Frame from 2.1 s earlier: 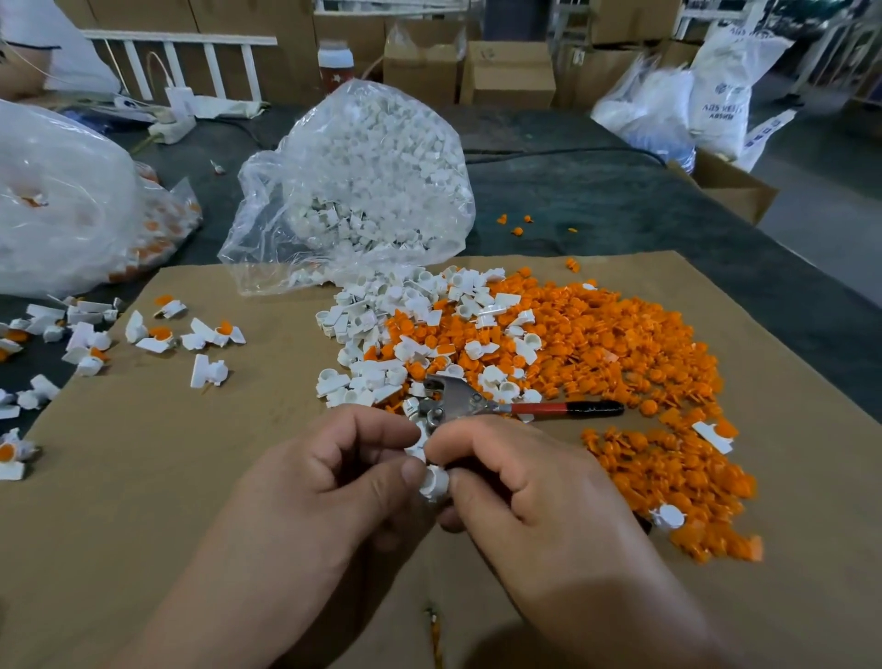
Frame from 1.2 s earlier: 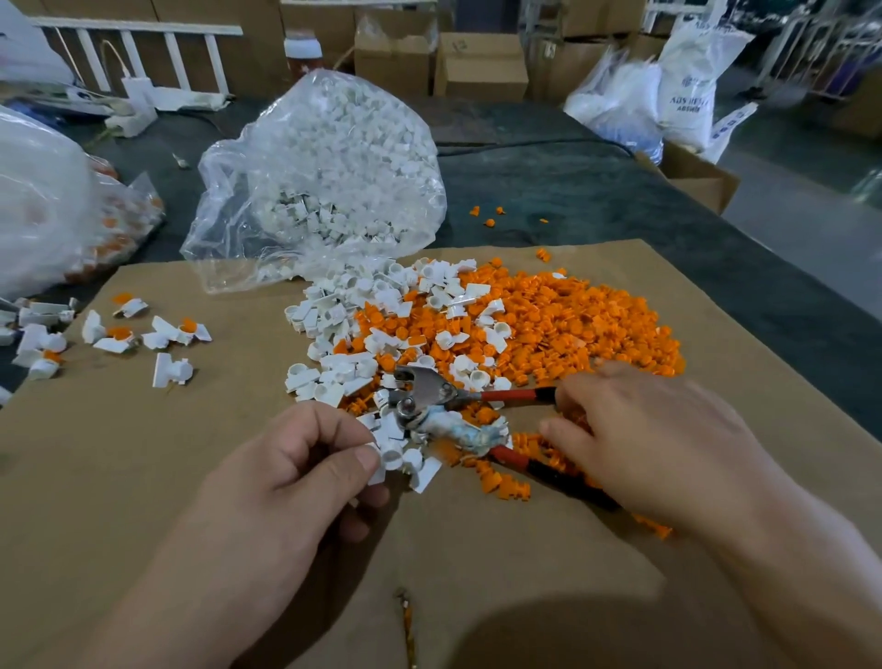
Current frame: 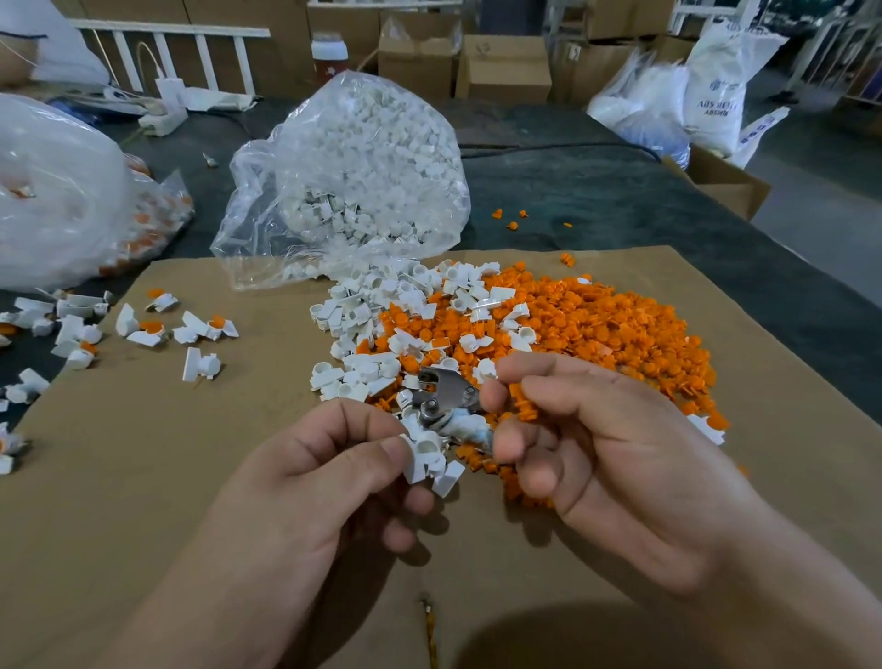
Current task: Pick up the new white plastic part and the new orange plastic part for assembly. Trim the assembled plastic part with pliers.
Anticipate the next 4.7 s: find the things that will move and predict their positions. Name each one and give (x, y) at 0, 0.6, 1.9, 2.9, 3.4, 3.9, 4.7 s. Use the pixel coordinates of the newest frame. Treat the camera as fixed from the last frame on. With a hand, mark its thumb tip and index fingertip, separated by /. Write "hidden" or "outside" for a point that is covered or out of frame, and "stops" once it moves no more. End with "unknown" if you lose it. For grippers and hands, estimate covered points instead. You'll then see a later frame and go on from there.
red-handled pliers: (452, 400) (452, 400) (452, 400) (452, 400) (459, 403) (479, 400) (445, 415)
white plastic part: (412, 459) (397, 448) (415, 447) (401, 442) (380, 421) (378, 414) (344, 390)
orange plastic part: (524, 406) (518, 401) (431, 457) (419, 450) (397, 429) (396, 420) (365, 398)
left hand: (417, 471)/(416, 464) (402, 450)/(400, 448) (437, 464)/(425, 453) (419, 476)/(415, 438) (413, 474)/(399, 431) (417, 469)/(393, 416) (364, 428)/(358, 408)
right hand: (522, 393)/(489, 369) (527, 402)/(480, 362) (433, 472)/(424, 462) (494, 433)/(490, 353) (515, 471)/(503, 368) (523, 445)/(515, 372) (512, 473)/(482, 397)

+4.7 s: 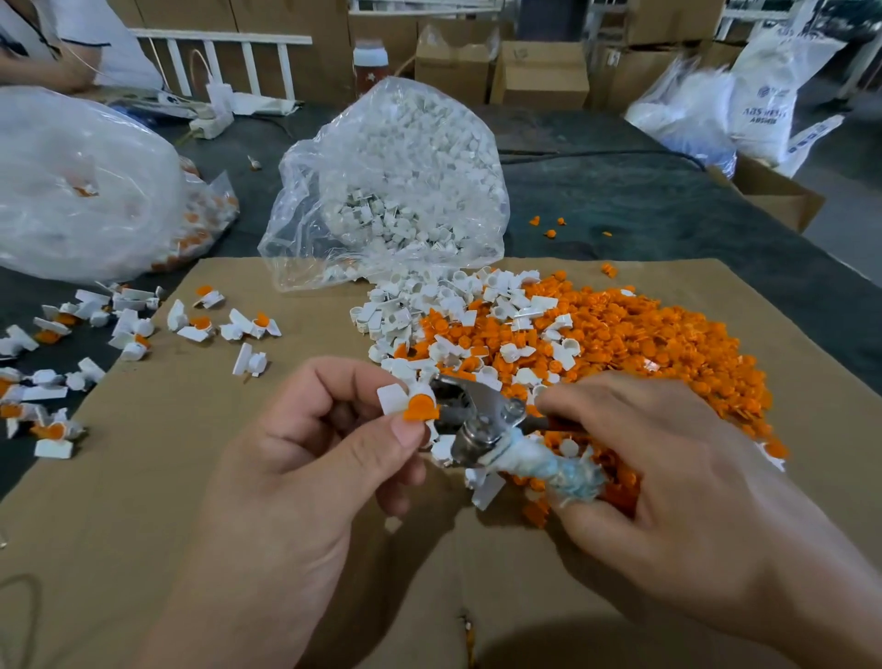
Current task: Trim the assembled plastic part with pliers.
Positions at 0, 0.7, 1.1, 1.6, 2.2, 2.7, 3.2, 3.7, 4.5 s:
red-handled pliers: (499, 429) (502, 436) (509, 450) (505, 452) (507, 421) (507, 404) stops
white plastic part: (400, 399) (423, 409) (433, 415) (420, 416) (428, 437) (475, 463) (496, 479) (483, 477) (230, 329)
orange plastic part: (420, 408) (440, 424) (449, 431) (437, 432) (442, 451) (493, 468) (494, 473) (496, 479) hidden
left hand: (419, 439)/(412, 418) (451, 455)/(431, 419) (454, 474)/(436, 430) (429, 456)/(431, 430) (427, 463)/(435, 454) (472, 482)/(485, 455) (484, 477)/(474, 466) (464, 474)/(465, 483) (237, 322)/(264, 322)
right hand: (563, 493)/(530, 411) (561, 505)/(518, 415) (547, 504)/(551, 484) (552, 508)/(585, 515) (524, 473)/(550, 413) (495, 469)/(496, 475) (496, 488)/(487, 499) (483, 496)/(485, 502) (477, 499)/(475, 482)

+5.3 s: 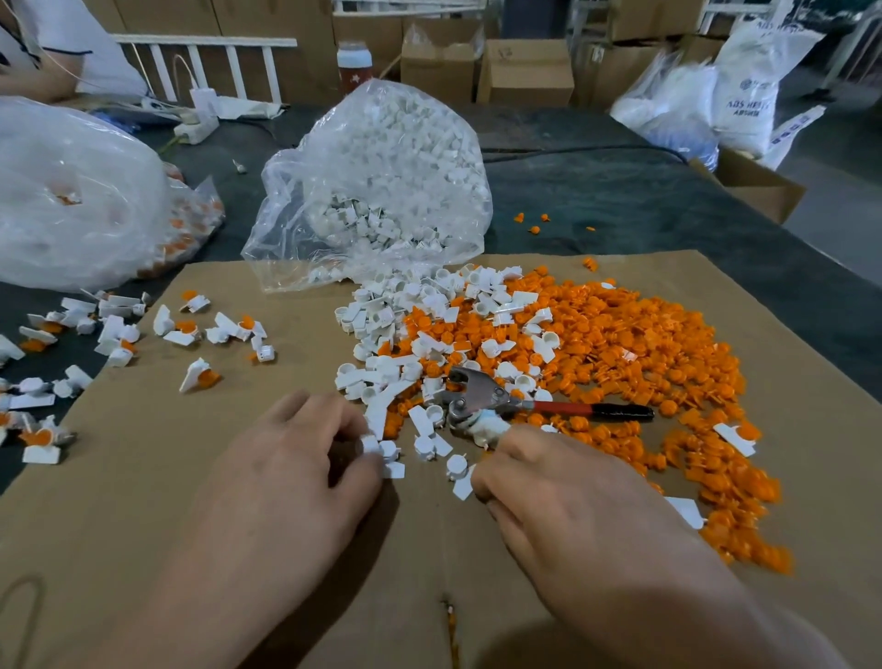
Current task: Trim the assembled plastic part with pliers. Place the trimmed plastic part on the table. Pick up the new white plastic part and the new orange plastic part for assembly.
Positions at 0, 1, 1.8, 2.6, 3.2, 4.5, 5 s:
white plastic part: hidden (413, 434) (418, 442) (432, 452) (431, 457) (419, 444) (380, 411)
orange plastic part: hidden (471, 446) (484, 438) (463, 456) (452, 471) (440, 451) (403, 417)
left hand: (383, 446)/(371, 444) (472, 478)/(438, 456) (444, 466)/(446, 459) (450, 472)/(454, 461) (446, 472)/(451, 480) (459, 481)/(442, 445) (403, 452)/(403, 418)
right hand: (490, 482)/(461, 473) (477, 461)/(465, 436) (476, 463)/(472, 419) (462, 459)/(446, 447) (456, 478)/(447, 478) (491, 457)/(479, 392) (530, 487)/(532, 372)

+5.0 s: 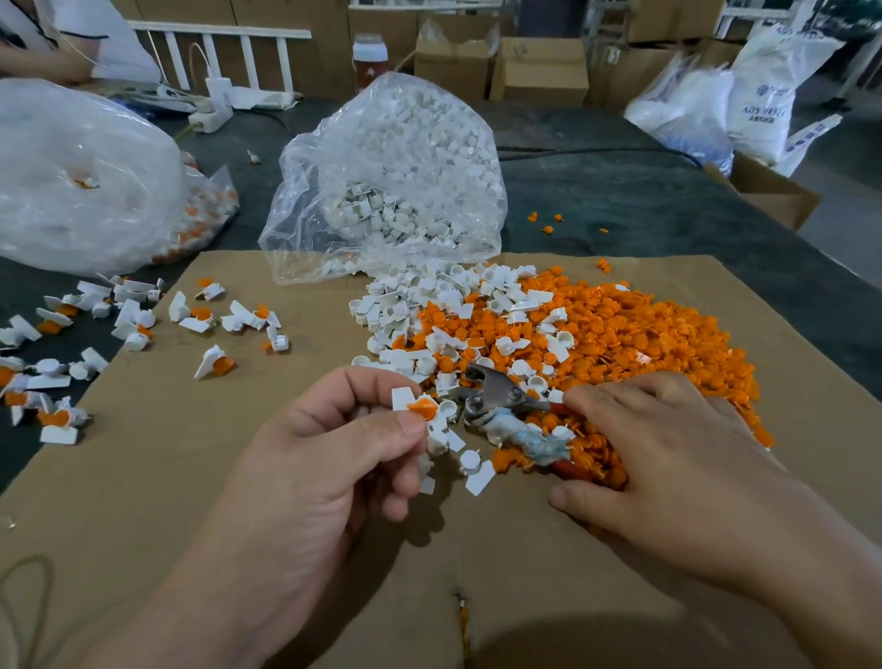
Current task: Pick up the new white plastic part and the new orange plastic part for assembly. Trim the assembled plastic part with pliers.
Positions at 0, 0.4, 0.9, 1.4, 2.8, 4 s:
red-handled pliers: (503, 404) (519, 394) (486, 411) (482, 423) (479, 429) (507, 390)
white plastic part: (408, 400) (408, 394) (397, 379) (406, 390) (397, 389) (485, 440)
orange plastic part: (423, 408) (418, 401) (411, 391) (417, 410) (417, 411) (496, 458)
left hand: (424, 443)/(422, 410) (427, 439)/(418, 404) (422, 434)/(405, 389) (417, 437)/(418, 397) (412, 429)/(418, 396) (485, 456)/(478, 472)
right hand: (545, 483)/(547, 370) (564, 431)/(562, 379) (531, 478)/(517, 409) (531, 492)/(505, 420) (513, 491)/(549, 481) (486, 453)/(484, 472)

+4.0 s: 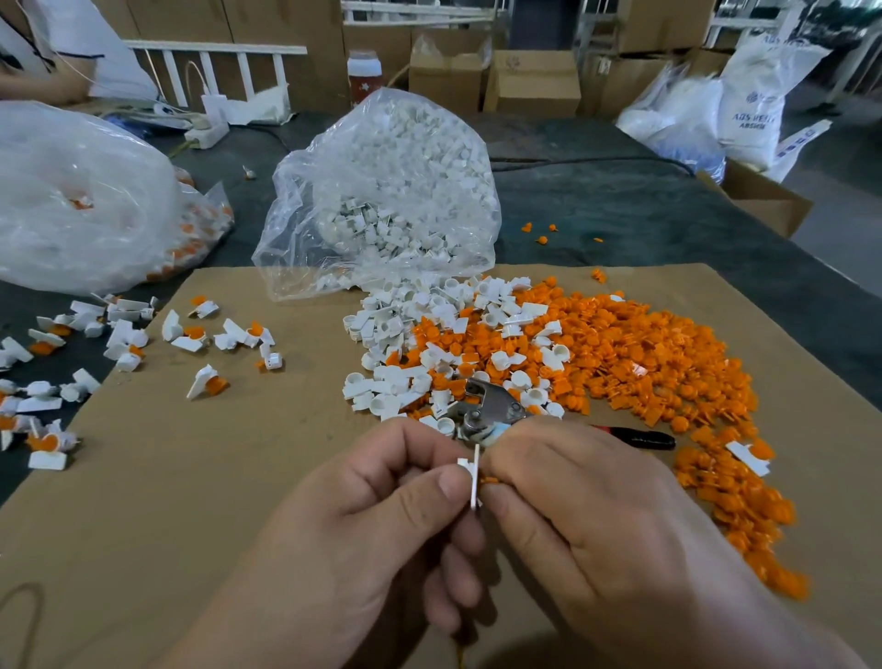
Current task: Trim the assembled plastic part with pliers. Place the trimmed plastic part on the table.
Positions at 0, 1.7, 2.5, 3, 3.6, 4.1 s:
white plastic part: (471, 476) (83, 393) (53, 395) stops
white plastic part: (472, 497) (472, 497) (470, 508) (469, 510) (467, 511) (442, 432)
orange plastic part: hidden hidden (512, 478) (495, 454) (514, 444) (503, 449)
left hand: (478, 481)/(471, 496) (359, 386)/(365, 405) (478, 505)/(474, 458) (471, 497)/(469, 462) (467, 519)/(455, 511) (452, 461)/(450, 448)
right hand: (479, 477)/(479, 495) (447, 509)/(445, 425) (466, 484)/(486, 461) (492, 458)/(450, 445) (527, 431)/(480, 431) (517, 441)/(502, 458)

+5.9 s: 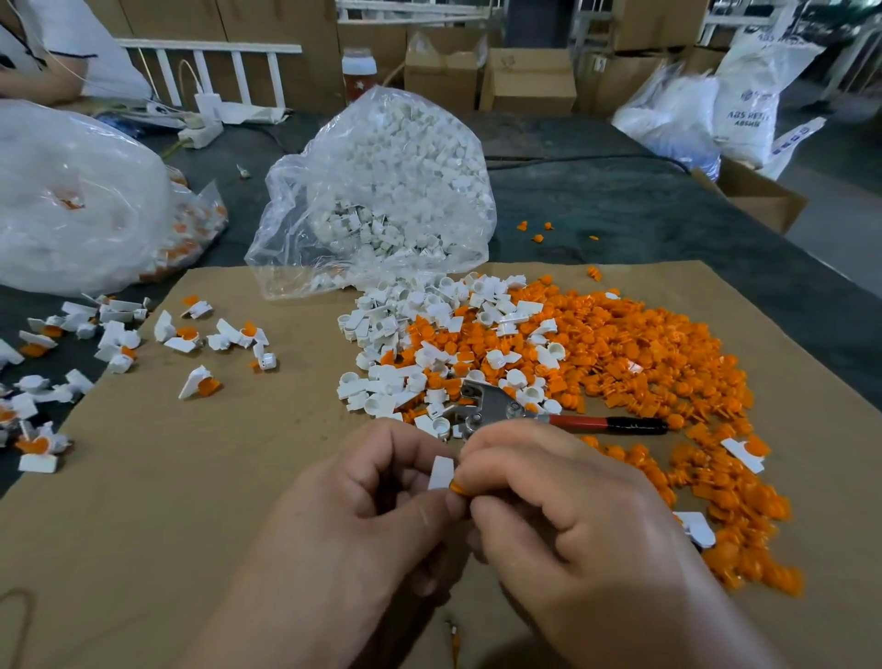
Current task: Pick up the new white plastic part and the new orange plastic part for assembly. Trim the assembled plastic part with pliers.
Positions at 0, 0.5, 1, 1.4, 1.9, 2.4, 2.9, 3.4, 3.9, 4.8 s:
red-handled pliers: (498, 408) (498, 408) (500, 419) (499, 419) (530, 349) (487, 429) (482, 439) (486, 440) (482, 451) (489, 467)
white plastic part: (442, 473) (466, 497) (418, 445) (410, 438) (396, 423) (396, 419) (391, 414) (390, 415) (405, 425) (411, 430)
orange plastic part: (456, 487) (488, 520) (429, 456) (422, 447) (410, 431) (414, 427) (410, 423) (411, 425) (421, 438) (427, 445)
left hand: (503, 523)/(460, 477) (498, 544)/(487, 504) (472, 493)/(438, 448) (438, 488)/(431, 453) (415, 456)/(414, 436) (417, 457)/(408, 422) (409, 451)/(406, 425) (407, 457)/(402, 418) (421, 458)/(411, 440) (407, 457)/(415, 432)
right hand: (472, 502)/(451, 500) (475, 493)/(475, 465) (514, 474)/(527, 373) (530, 493)/(527, 379) (572, 439)/(560, 387) (556, 495)/(512, 413) (549, 504)/(505, 418) (558, 502)/(508, 421) (543, 511)/(499, 433) (526, 503)/(549, 517)

